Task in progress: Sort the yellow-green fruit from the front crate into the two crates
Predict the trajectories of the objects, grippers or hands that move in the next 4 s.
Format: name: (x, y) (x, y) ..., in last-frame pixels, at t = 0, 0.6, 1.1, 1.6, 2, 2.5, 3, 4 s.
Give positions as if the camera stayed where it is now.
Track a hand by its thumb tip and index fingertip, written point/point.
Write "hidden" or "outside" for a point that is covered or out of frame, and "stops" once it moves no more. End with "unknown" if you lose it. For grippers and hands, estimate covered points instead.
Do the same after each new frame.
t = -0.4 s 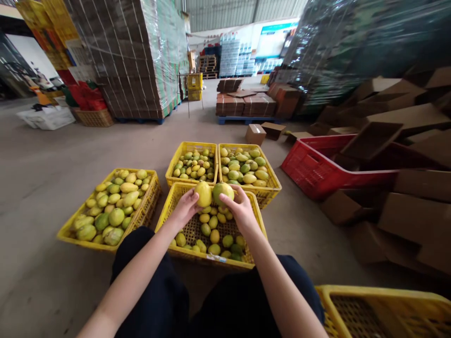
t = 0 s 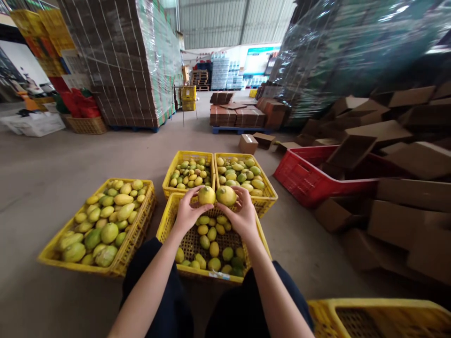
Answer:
round green-yellow mango: (226, 196) (223, 190) (222, 196) (219, 196) (223, 190) (221, 190) (220, 193) (203, 207)
yellow mango: (206, 196) (204, 192) (203, 199) (203, 197) (204, 193) (202, 191) (200, 193) (172, 203)
left hand: (214, 205)/(205, 188) (210, 198)/(203, 185) (194, 184)/(209, 196) (195, 188)/(208, 193) (213, 199)/(201, 186) (210, 196)/(201, 185) (192, 187)/(202, 184) (169, 193)/(174, 192)
right hand: (217, 204)/(230, 189) (217, 200)/(225, 184) (225, 187)/(219, 196) (220, 188)/(219, 193) (214, 196)/(230, 188) (216, 196)/(227, 187) (227, 190)/(219, 189) (209, 203)/(205, 202)

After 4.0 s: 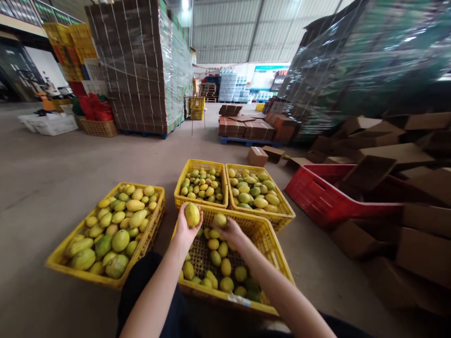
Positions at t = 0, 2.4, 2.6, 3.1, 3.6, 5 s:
large green-yellow mango: hidden (215, 244) (215, 244) (220, 249) (230, 264) (282, 256)
left hand: (188, 204)/(194, 204) (212, 251)/(208, 245) (216, 243)/(212, 235) (222, 257)/(220, 248) (235, 267)/(229, 266) (220, 267)/(214, 264)
right hand: (226, 217)/(221, 216) (291, 241)/(284, 242) (286, 239)/(281, 241) (278, 239)/(275, 241) (274, 264)/(264, 244) (288, 264)/(278, 253)

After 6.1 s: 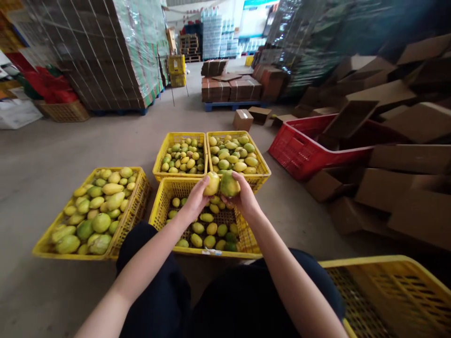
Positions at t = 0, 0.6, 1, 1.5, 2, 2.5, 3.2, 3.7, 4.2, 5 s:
large green-yellow mango: hidden (205, 165) (206, 163) (209, 172) (198, 179) (198, 178) (197, 177) (199, 178) (200, 177) (203, 173)
small yellow mango: (211, 184) (178, 170) (177, 167) (177, 175) (184, 181) (185, 177) (185, 181) (184, 177) (181, 175) (183, 173)
left hand: (210, 176)/(215, 176) (174, 160)/(178, 159) (170, 161)/(177, 155) (173, 164)/(176, 163) (179, 168)/(190, 167) (177, 172)/(185, 166) (178, 166)/(189, 165) (176, 169)/(180, 165) (176, 165)/(181, 164) (178, 166)/(185, 162)

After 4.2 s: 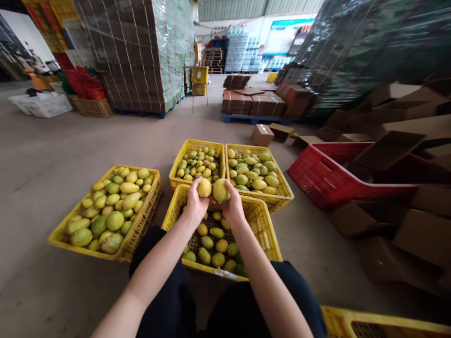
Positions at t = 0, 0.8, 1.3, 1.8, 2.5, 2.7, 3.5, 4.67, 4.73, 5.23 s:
large green-yellow mango: (226, 193) (232, 191) (234, 192) (238, 191) (236, 194) (235, 196) (232, 198) (277, 210) (277, 211) (236, 252)
left hand: (201, 176)/(206, 176) (202, 177)/(210, 174) (201, 176)/(209, 176) (203, 176)/(210, 168) (195, 177)/(201, 169) (195, 178)/(200, 173) (193, 177)/(196, 175) (171, 176)/(174, 174) (173, 180)/(176, 177) (188, 186)/(192, 184)

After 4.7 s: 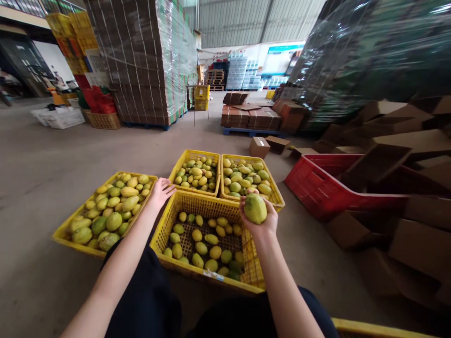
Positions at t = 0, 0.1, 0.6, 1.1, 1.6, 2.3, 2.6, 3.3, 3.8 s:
large green-yellow mango: (255, 208) (255, 210) (223, 252) hidden hidden hidden hidden hidden hidden
pale yellow mango: hidden hidden hidden hidden hidden hidden hidden (228, 235) (263, 212)
left hand: (167, 179)/(169, 177) (168, 182)/(170, 180) (180, 188)/(184, 186) (184, 178)/(188, 178) (200, 190)/(203, 193) (214, 231)/(213, 226) (215, 232)/(212, 221) (227, 227)/(225, 238) unknown
right hand: (260, 198)/(258, 192) (258, 199)/(256, 193) (223, 239)/(221, 241) (246, 188)/(247, 190) (252, 207)/(251, 206) (238, 233)/(239, 234) (235, 246)/(230, 246) (226, 245)/(228, 222) (263, 207)/(257, 207)

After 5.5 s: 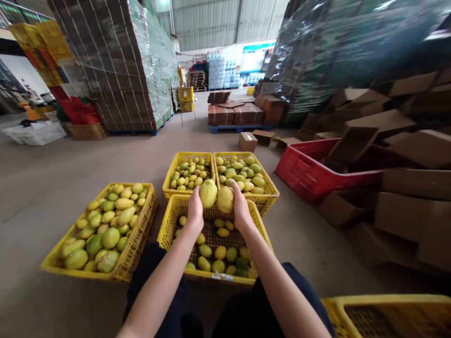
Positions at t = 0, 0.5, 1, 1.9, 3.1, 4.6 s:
pale yellow mango: (225, 199) (228, 188) (223, 181) (214, 185) (220, 188) hidden
light green mango: (208, 193) (209, 186) (200, 183) (196, 181) (204, 186) (214, 184)
left hand: (196, 186)/(202, 184) (215, 176)/(212, 176) (192, 168)/(199, 172) (190, 174)/(196, 171) (202, 171)/(203, 173) unknown
right hand: (232, 180)/(223, 189) (228, 176)/(226, 180) (228, 174)/(223, 177) (204, 193)/(210, 175) (223, 175)/(222, 181) (207, 176)/(211, 174)

